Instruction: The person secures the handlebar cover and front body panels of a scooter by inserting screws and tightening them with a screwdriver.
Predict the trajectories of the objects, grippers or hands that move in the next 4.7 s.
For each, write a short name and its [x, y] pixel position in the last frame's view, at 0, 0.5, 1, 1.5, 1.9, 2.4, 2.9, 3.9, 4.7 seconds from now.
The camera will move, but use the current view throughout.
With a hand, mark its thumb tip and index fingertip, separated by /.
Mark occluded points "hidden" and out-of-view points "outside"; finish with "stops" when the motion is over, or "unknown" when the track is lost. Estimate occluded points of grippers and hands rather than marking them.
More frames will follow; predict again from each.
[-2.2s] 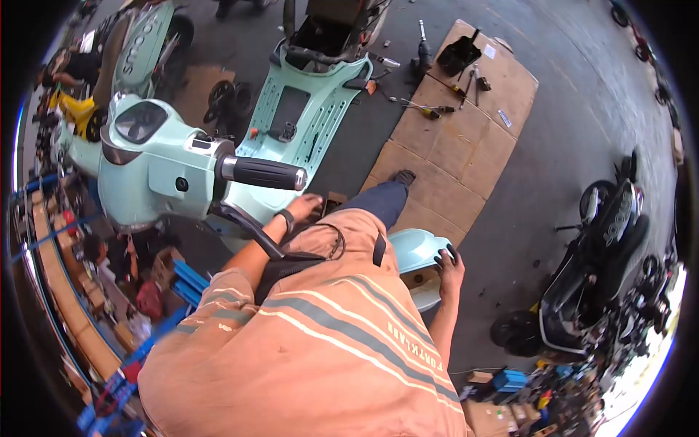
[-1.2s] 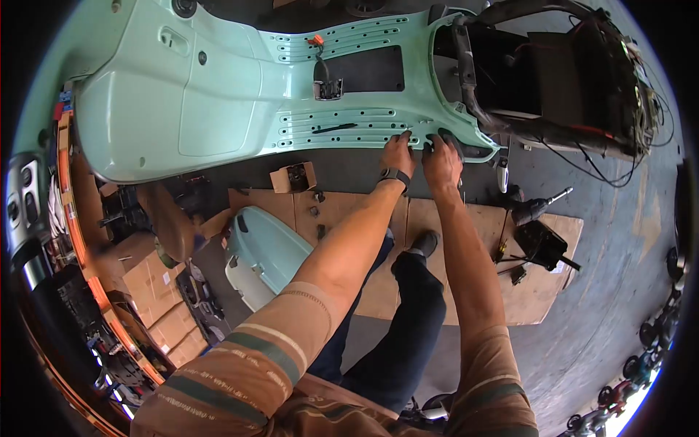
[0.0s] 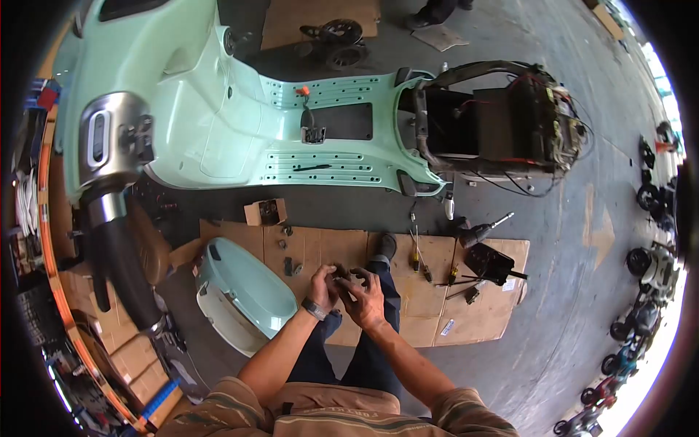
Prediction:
green-handled screwdriver: hidden hidden hidden [455, 139] [435, 255] [208, 422] [178, 407] [173, 305] [185, 246]
small silver screw: hidden hidden hidden hidden hidden hidden [106, 355] [141, 232] [155, 209]
handful of small dark screws: [340, 277] [304, 325] [345, 282] [339, 303] [262, 371] [151, 369] [114, 365] hidden hidden
left hand: [330, 268]/[337, 269] [303, 322]/[308, 312] [336, 278]/[348, 276] [335, 289]/[346, 294] [255, 363]/[263, 363] [139, 367]/[147, 361] [94, 350]/[106, 348] [137, 231]/[152, 230] [103, 145]/[112, 160]
right hand: [343, 290]/[341, 279] [320, 338]/[322, 316] [451, 151]/[451, 146] [454, 144]/[461, 140] [439, 279]/[450, 266] outside/[229, 436] outside/[202, 424] [181, 341]/[194, 329] [184, 266]/[200, 261]

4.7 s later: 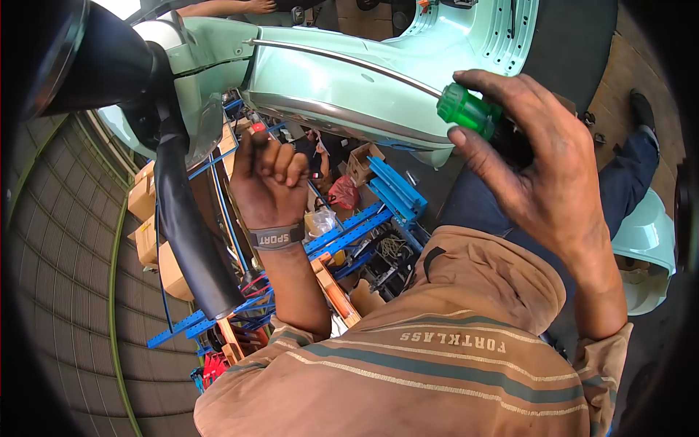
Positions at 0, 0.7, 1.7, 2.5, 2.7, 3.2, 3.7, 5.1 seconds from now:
green-handled screwdriver: [421, 87] [384, 62] [361, 39] [354, 7] outside [354, 13] [335, 2] [358, 3]
small silver screw: [249, 42] [265, 38] [256, 23] [258, 2] outside [235, 1] outside outside
left hand: [238, 135]/[259, 136] [160, 154]/[135, 94] [138, 131]/[129, 94] [136, 119]/[130, 96] [129, 118]/[122, 98] [185, 206]/[184, 207] [255, 82]/[233, 77] [274, 17]/[305, 16]
right hand: [470, 139]/[471, 82] [434, 91]/[430, 54] [417, 65]/[406, 30] [404, 12]/outside outside outside/[410, 38] outside/[376, 35] outside

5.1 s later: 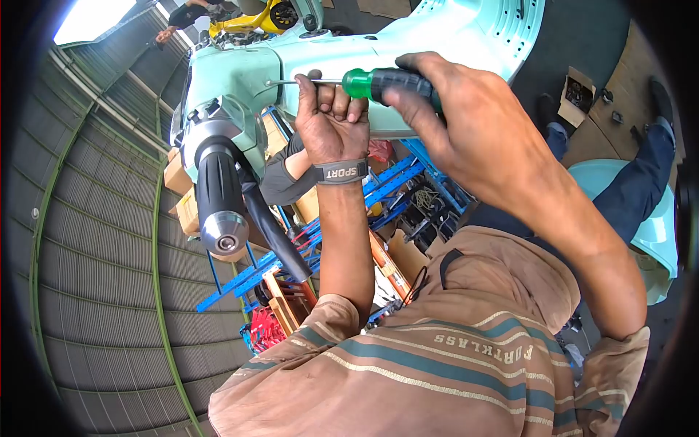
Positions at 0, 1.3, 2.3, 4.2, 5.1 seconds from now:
green-handled screwdriver: [349, 83] [349, 81] [335, 72] hidden [351, 97]
small silver screw: [269, 83] [298, 75] [290, 106] hidden hidden
left hand: [291, 79]/[314, 77] [315, 159]/[237, 160] [315, 167]/[246, 152] unknown
right hand: [404, 96]/[409, 69] [391, 107]/[392, 66] [381, 67]/[418, 55] unknown

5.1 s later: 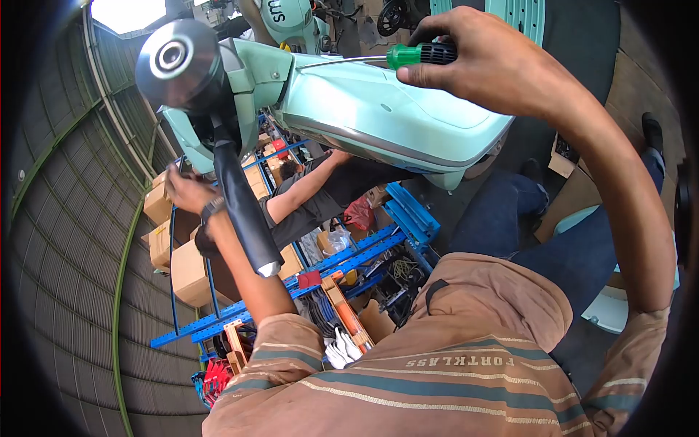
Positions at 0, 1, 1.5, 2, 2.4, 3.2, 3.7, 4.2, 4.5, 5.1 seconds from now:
green-handled screwdriver: [382, 58] [356, 230] [361, 232] [362, 173] [521, 156] hidden hidden hidden hidden hidden
left hand: [177, 164]/[177, 160] [325, 197]/[336, 217] [330, 195]/[340, 217] [312, 141]/[346, 152] [357, 174]/[390, 177] [463, 336]/[479, 344] [431, 227]/[437, 238] [422, 207]/[424, 217] [414, 179]/[417, 181] [459, 217]/[461, 228]
right hand: [411, 64]/[438, 46] [287, 71]/[297, 72] [286, 94]/[288, 78] [388, 218]/[411, 179] [543, 244]/[559, 217] unknown

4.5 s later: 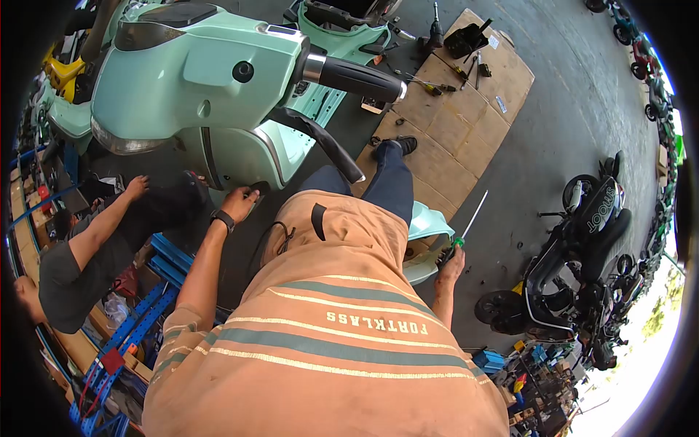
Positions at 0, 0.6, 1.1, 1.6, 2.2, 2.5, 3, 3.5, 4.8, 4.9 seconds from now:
green-handled screwdriver: [465, 232] [459, 188] [393, 125] [404, 138] [380, 131] [387, 129] [372, 83] [308, 95] [301, 94] [300, 94]
handful of small dark screws: hidden hidden hidden [329, 122] [310, 97] [316, 95] hidden hidden hidden hidden
left hand: [258, 194]/[252, 199] [309, 210]/[307, 219] [336, 151]/[342, 141] [338, 122]/[330, 121] [315, 100]/[312, 99] [320, 98]/[315, 95] [324, 101]/[314, 80] [259, 95]/[243, 76] stops
right hand: [460, 245]/[453, 244] [453, 205]/[450, 209] [404, 150]/[409, 142] [405, 158]/[409, 152] [390, 146]/[393, 140] [398, 145]/[400, 138] [391, 113]/[395, 96] [337, 107]/[339, 90] [342, 108]/[339, 97] [344, 106]/[341, 100]

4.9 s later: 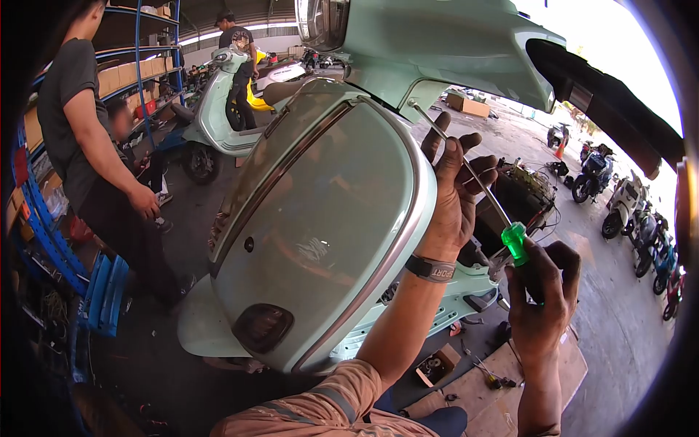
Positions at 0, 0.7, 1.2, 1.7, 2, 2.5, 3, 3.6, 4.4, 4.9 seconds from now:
green-handled screwdriver: [494, 201] [493, 192] [501, 195] [505, 195] [500, 190] [500, 183] [505, 183] [502, 183] [499, 188] [495, 191]
left hand: [449, 144]/[443, 120] [445, 137]/[426, 116] [464, 123]/[404, 116] [477, 111]/[418, 95] [483, 129]/[393, 107] [483, 126]/[394, 103] [468, 118]/[391, 106] [477, 138]/[392, 104] stops
right hand: [520, 276]/[541, 242] [540, 257]/[544, 245] [559, 237]/[531, 261] [533, 256]/[542, 239] [539, 238]/[543, 229] [543, 240]/[552, 220] [550, 245]/[563, 222] [549, 238]/[549, 225] [558, 223]/[538, 231] [536, 237]/[529, 232]

